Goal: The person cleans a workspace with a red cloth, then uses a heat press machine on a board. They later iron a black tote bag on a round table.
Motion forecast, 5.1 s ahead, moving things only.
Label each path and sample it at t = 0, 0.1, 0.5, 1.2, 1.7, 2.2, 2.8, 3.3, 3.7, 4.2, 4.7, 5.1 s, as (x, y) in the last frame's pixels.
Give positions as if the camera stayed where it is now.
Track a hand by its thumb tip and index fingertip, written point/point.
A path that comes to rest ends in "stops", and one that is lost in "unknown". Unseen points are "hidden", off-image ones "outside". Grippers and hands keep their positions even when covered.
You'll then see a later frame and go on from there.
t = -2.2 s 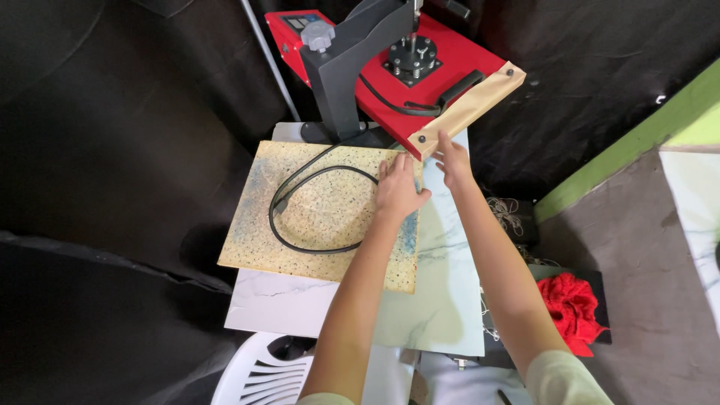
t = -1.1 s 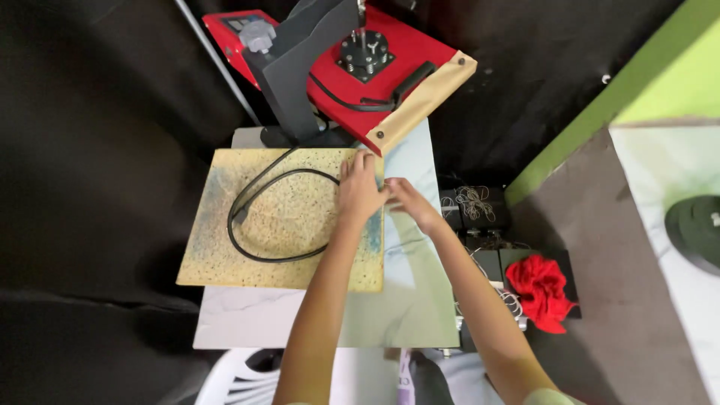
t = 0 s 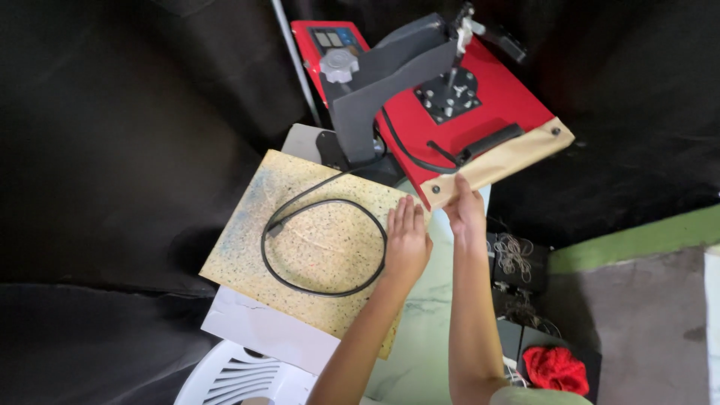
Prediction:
red heat press: (448, 99) (449, 99) (451, 98) (452, 90) (445, 93) (447, 96) (450, 92) (451, 98) (454, 115) (473, 125) (474, 138) (474, 173)
speckled yellow foam mat: (315, 247) (316, 249) (317, 247) (320, 243) (310, 245) (306, 244) (305, 240) (304, 239) (303, 249) (296, 245) (290, 262) (268, 281)
left hand: (426, 235)/(418, 207) (425, 235)/(419, 207) (427, 233)/(418, 204) (428, 230)/(421, 200) (418, 220)/(410, 200) (414, 225)/(408, 200) (409, 228)/(407, 209) (412, 236)/(408, 214) (414, 243)/(406, 223) (398, 253)/(396, 232) (393, 284)/(387, 255) (362, 305)/(356, 282)
right hand: (462, 176)/(455, 174) (461, 177)/(456, 173) (463, 179)/(456, 178) (537, 47)/(506, 55) (522, 40)/(515, 35) (551, 23)/(542, 17) (505, 123)/(497, 140) (475, 178)/(465, 181) (470, 194)/(462, 196) (469, 211)/(459, 211) (556, 221)/(541, 210) (526, 270)/(514, 263)

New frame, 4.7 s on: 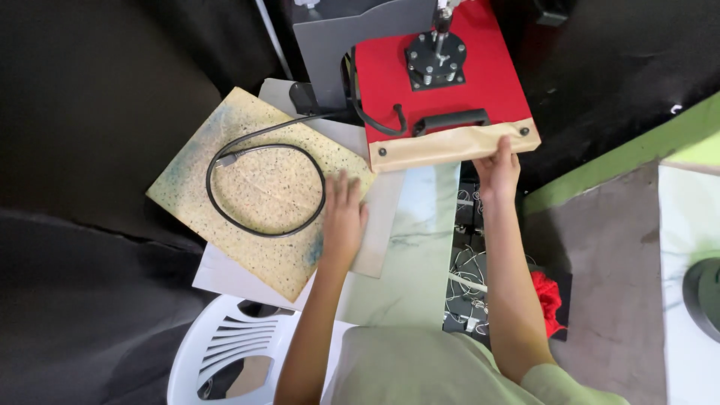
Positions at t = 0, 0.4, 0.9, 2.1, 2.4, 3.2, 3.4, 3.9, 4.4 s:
red heat press: (435, 63) (436, 98) (432, 119) (416, 125) (401, 133) (379, 146) (376, 149) (381, 160) (369, 155)
speckled yellow foam mat: (262, 189) (242, 209) (225, 215) (215, 223) (214, 228) (214, 244) (205, 247) (213, 262) (218, 252)
black power cord: (266, 187) (266, 187) (238, 202) (229, 214) (224, 224) (213, 237) (204, 246) (211, 259) (220, 238)
left hand: (364, 206)/(356, 179) (336, 230)/(329, 208) (309, 246)/(285, 221) (247, 281)/(276, 252) (257, 285)/(281, 257) (255, 294)/(280, 269) (264, 297)/(280, 271) (300, 290)/(302, 259) (356, 292)/(309, 245)
right hand: (512, 138)/(500, 132) (487, 188)/(477, 185) (463, 222)/(456, 218) (435, 226)/(427, 221) (396, 243)/(390, 236) (386, 245)/(375, 254) (376, 250)/(379, 274) (439, 191)/(430, 187) (498, 183)/(474, 176)

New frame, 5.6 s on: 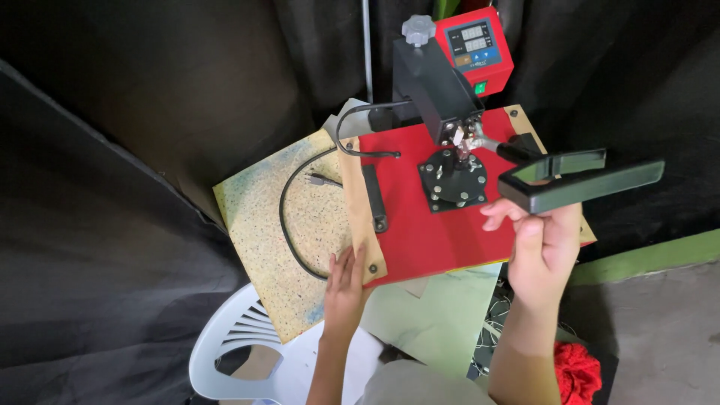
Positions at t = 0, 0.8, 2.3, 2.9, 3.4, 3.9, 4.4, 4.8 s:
red heat press: (452, 180) (437, 186) (380, 212) (363, 214) (356, 220) (356, 223) (355, 221) (363, 220)
speckled yellow foam mat: (302, 234) (298, 233) (291, 210) (284, 204) (280, 201) (281, 199) (270, 208) (270, 207)
left hand: (374, 285)/(360, 246) (275, 288)/(260, 286) (369, 276)/(356, 261) (333, 270)/(312, 255) (341, 258)/(333, 246) (336, 255)/(335, 249) (392, 312)/(395, 298) (412, 300)/(408, 289)
right hand: (532, 214)/(533, 190) (523, 202)/(519, 184) (400, 218)/(416, 223) (366, 223)/(370, 215) (364, 231)/(371, 219) (359, 232)/(370, 223) (345, 237)/(357, 222) (347, 235)/(359, 220)

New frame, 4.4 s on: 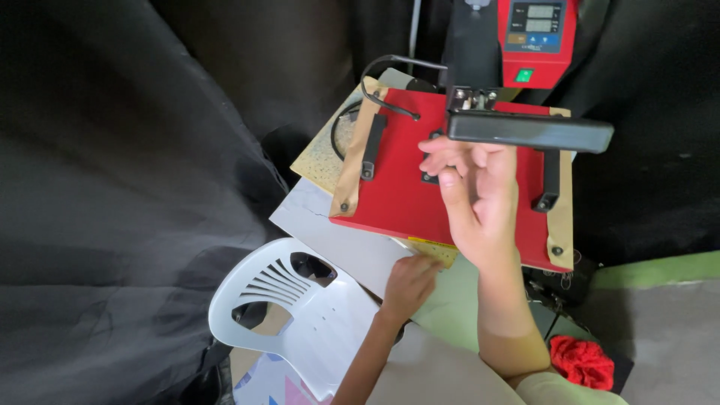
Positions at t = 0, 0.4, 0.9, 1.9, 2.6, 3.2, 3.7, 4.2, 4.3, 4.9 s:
red heat press: (456, 155) (464, 155) (470, 152) (493, 151) (492, 151) (468, 158) (467, 156) (470, 150) (470, 150) (460, 147)
speckled yellow foam mat: (332, 163) (333, 161) (332, 154) (346, 154) (345, 150) (342, 154) (338, 152) (336, 138) (336, 138) (338, 152)
black power cord: (343, 128) (343, 128) (343, 128) (343, 128) (343, 128) (343, 128) (343, 128) (343, 128) (343, 128) (359, 107)
left hand: (435, 278)/(440, 264) (457, 268)/(454, 257) (451, 270)/(449, 258) (452, 271)/(459, 265) (444, 272)/(458, 263) (446, 270)/(456, 262) (447, 270)/(456, 266) (389, 177)/(394, 168) (359, 131)/(366, 116) (366, 96)/(364, 88)
right hand: (447, 167)/(464, 152) (448, 166)/(465, 151) (454, 172)/(471, 149) (578, 208)/(609, 188) (519, 215)/(553, 204) (577, 241)/(589, 240) (570, 253)/(555, 260) (531, 250)/(536, 244) (440, 222)/(441, 209) (371, 140)/(378, 126)

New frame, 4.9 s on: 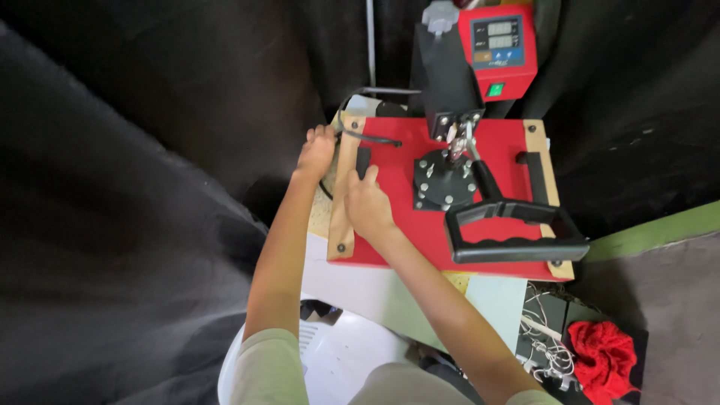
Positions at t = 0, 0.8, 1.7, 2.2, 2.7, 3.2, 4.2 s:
black power cord: (331, 152) (338, 121) (368, 93) (363, 85) (361, 74) stops
left hand: (335, 140)/(331, 133) (336, 135)/(333, 122) (346, 107)/(345, 100) (345, 108)/(350, 95) (332, 140)/(325, 141) (334, 119)/(330, 119) (356, 128)/(344, 116)
right hand: (351, 195)/(355, 179) (355, 200)/(351, 187) (352, 205)/(346, 188) (352, 208)/(345, 191) (353, 208)/(346, 192) (355, 213)/(346, 197) (359, 215)/(352, 197)

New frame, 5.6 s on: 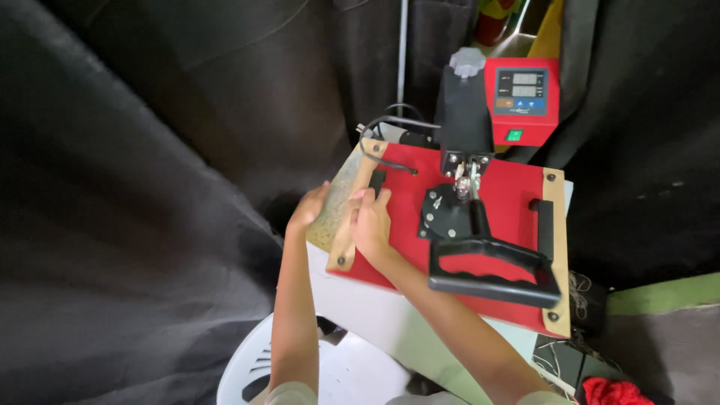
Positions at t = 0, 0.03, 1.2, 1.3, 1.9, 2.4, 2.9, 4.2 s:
red heat press: (450, 211) (448, 211) (428, 206) (429, 210) (455, 203) stops
speckled yellow foam mat: (334, 208) (332, 208) hidden hidden (365, 246) stops
red cloth: (615, 394) (615, 394) (615, 394) (615, 394) (615, 394) (623, 402) outside outside
left hand: (326, 183)/(328, 187) (324, 181)/(329, 187) (352, 226)/(348, 209) (381, 251)/(381, 241) outside outside outside/(675, 375) (458, 375)/(476, 357)
right hand: (358, 209)/(359, 194) (357, 207)/(357, 192) (363, 261)/(365, 237) (389, 295)/(384, 271) outside/(642, 401) outside/(594, 398) outside/(693, 403) outside

